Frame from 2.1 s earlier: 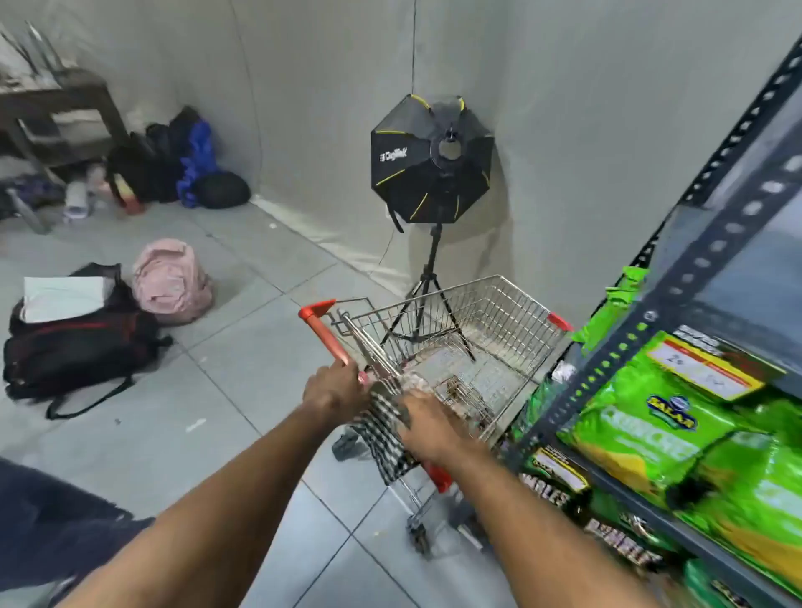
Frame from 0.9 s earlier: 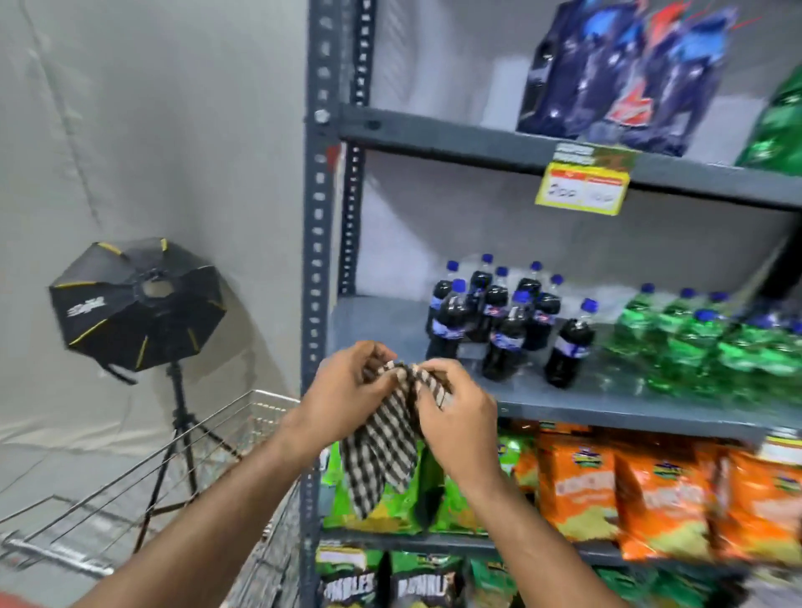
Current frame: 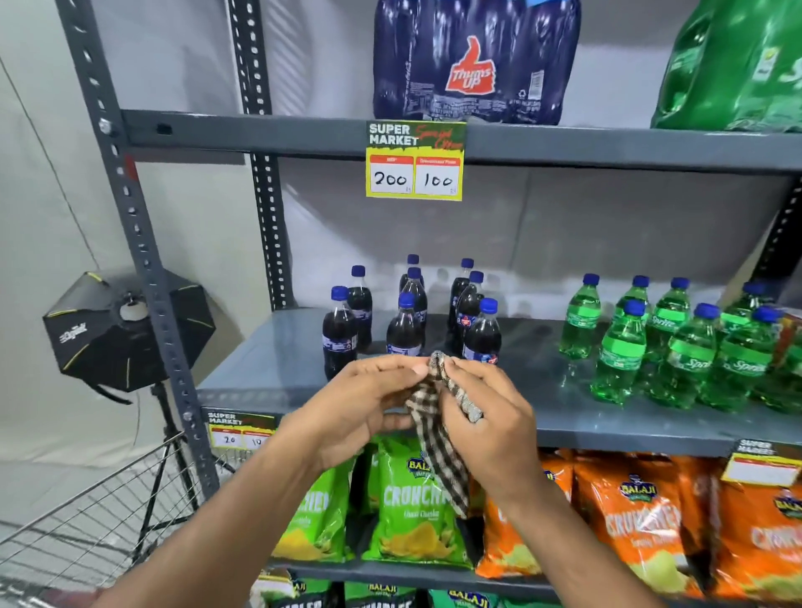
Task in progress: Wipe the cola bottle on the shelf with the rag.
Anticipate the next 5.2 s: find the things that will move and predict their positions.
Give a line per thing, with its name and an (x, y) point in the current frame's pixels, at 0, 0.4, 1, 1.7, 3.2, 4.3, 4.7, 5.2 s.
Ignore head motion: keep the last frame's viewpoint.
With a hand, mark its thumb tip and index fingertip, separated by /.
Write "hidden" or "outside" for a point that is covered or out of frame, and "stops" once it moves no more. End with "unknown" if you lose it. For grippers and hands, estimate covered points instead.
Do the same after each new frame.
black and white checkered rag: (436, 424) (432, 429) (442, 425) (495, 342) (478, 354) (431, 387) (412, 388) (447, 373)
small cola bottle with blue cap: (405, 335) (405, 335) (414, 345) (408, 352) (403, 343) (398, 345) (392, 343) (387, 348)
left hand: (425, 373)/(439, 373) (407, 296)/(401, 272) (414, 287)/(429, 292) (426, 279)/(439, 290) (397, 269)/(420, 285) (394, 264)/(422, 283) (388, 269)/(413, 286) (384, 274)/(410, 290)
right hand: (452, 387)/(455, 358) (447, 394)/(443, 360) (457, 398)/(445, 362) (431, 333)/(404, 321) (432, 356)/(393, 350) (448, 353)/(413, 327) (432, 414)/(385, 400) (411, 393)/(375, 381)

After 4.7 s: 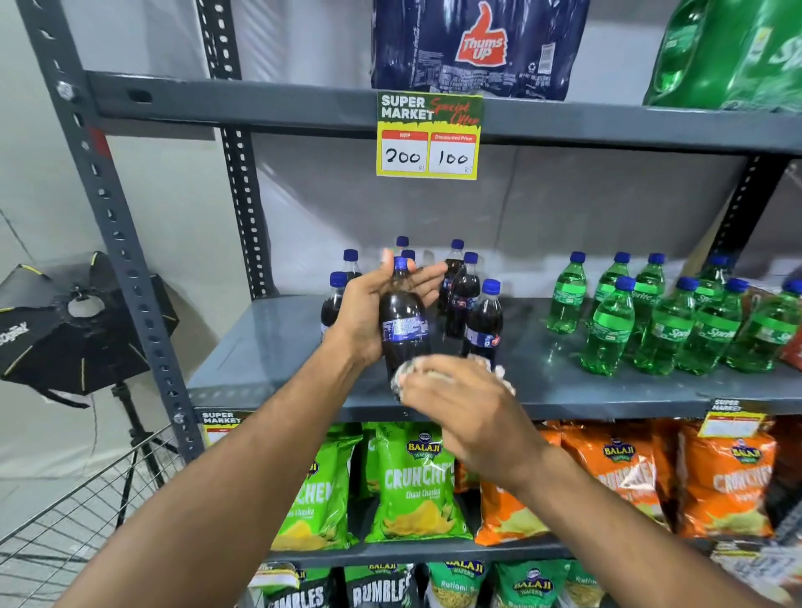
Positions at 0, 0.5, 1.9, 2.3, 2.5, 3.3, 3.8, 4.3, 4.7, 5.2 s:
black and white checkered rag: (432, 374) (469, 356) (481, 350) (476, 364) (477, 403) (493, 398) (533, 401) (583, 402) (576, 359) (545, 404)
small cola bottle with blue cap: (403, 328) (399, 334) (427, 324) (438, 336) (432, 324) (413, 335) (412, 322) stops
small cola bottle with blue cap: (482, 328) (482, 328) (482, 328) (482, 328) (482, 328) (482, 328) (482, 328) (502, 331) (542, 333) (521, 323)
left hand: (396, 252)/(425, 270) (393, 258)/(423, 274) (414, 247)/(448, 265) (430, 253)/(461, 273) (423, 256)/(445, 271) (411, 276)/(432, 284) (503, 276)/(499, 249) (519, 285)/(515, 292) (537, 270)/(542, 289) (523, 259)/(523, 279)
right hand: (454, 398)/(405, 387) (434, 378)/(395, 369) (469, 368)/(429, 364) (473, 321)/(438, 305) (473, 357)/(438, 351) (500, 362)/(467, 341) (542, 367)/(517, 342) (589, 374)/(567, 346) (574, 317)/(557, 292) (562, 389)/(523, 383)

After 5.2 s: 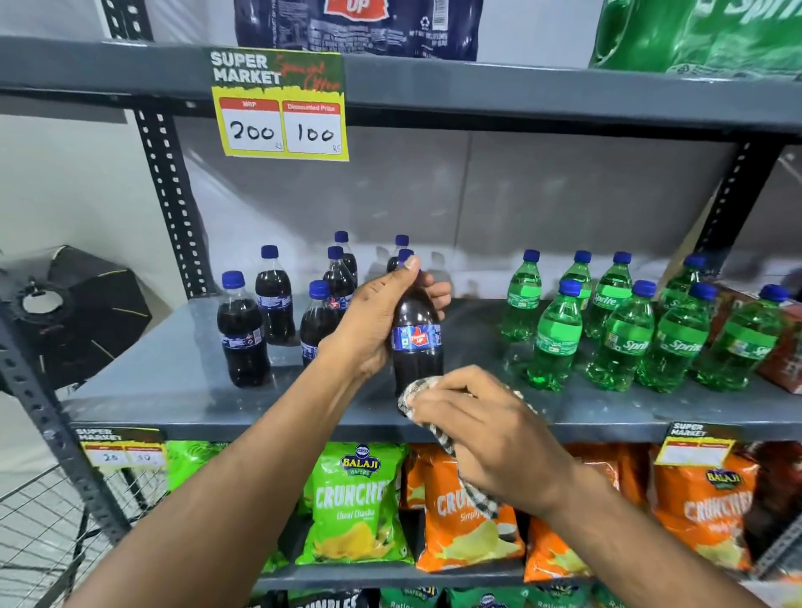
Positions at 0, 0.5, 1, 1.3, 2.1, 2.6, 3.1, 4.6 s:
black and white checkered rag: (445, 432) (451, 430) (448, 396) (493, 420) (457, 371) (471, 439) (460, 428) (464, 392)
small cola bottle with blue cap: (416, 336) (406, 344) (410, 349) (411, 350) (416, 348) (413, 332) (415, 337) (429, 363)
left hand: (427, 259)/(437, 282) (417, 267)/(432, 290) (433, 267)/(443, 289) (441, 282)/(435, 301) (431, 270)/(437, 293) (412, 261)/(416, 283) (411, 262)/(419, 288) (431, 269)/(458, 294)
right hand: (468, 415)/(420, 407) (465, 385)/(421, 362) (461, 353)/(420, 337) (433, 446)/(402, 447) (464, 336)/(428, 310) (481, 379)/(460, 366) (485, 392)/(443, 384) (478, 348)/(465, 321)

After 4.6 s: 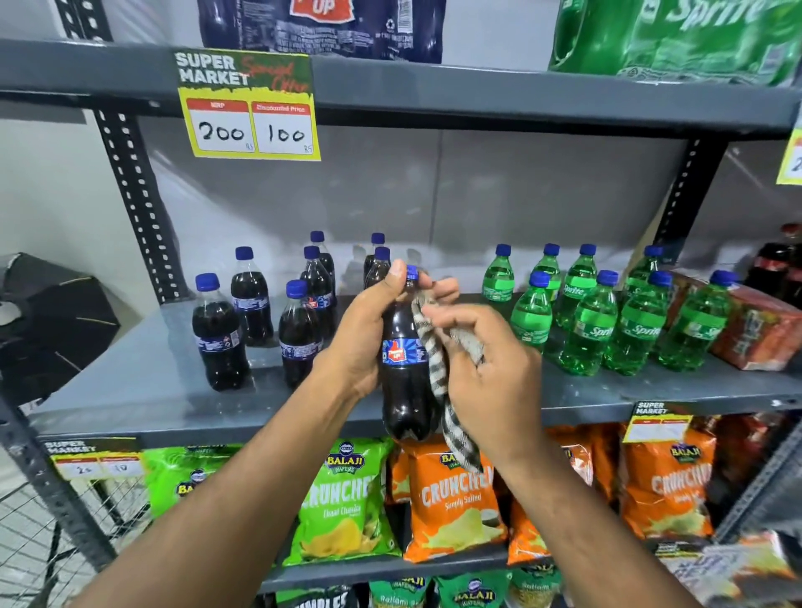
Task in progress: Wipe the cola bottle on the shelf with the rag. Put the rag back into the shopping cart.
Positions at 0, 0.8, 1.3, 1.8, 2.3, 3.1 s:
black and white checkered rag: (441, 382) (456, 445) (476, 428) (464, 423) (339, 457) outside
small cola bottle with blue cap: (406, 355) (409, 338) (404, 333) (394, 336) (387, 328) hidden
left hand: (405, 265)/(433, 288) (407, 268)/(428, 280) (409, 283)/(422, 287) (400, 285)/(407, 273) (320, 377)/(309, 383) outside
right hand: (453, 339)/(440, 313) (468, 409)/(432, 389) (486, 390)/(461, 367) (465, 379)/(453, 358) (322, 402)/(321, 384) outside

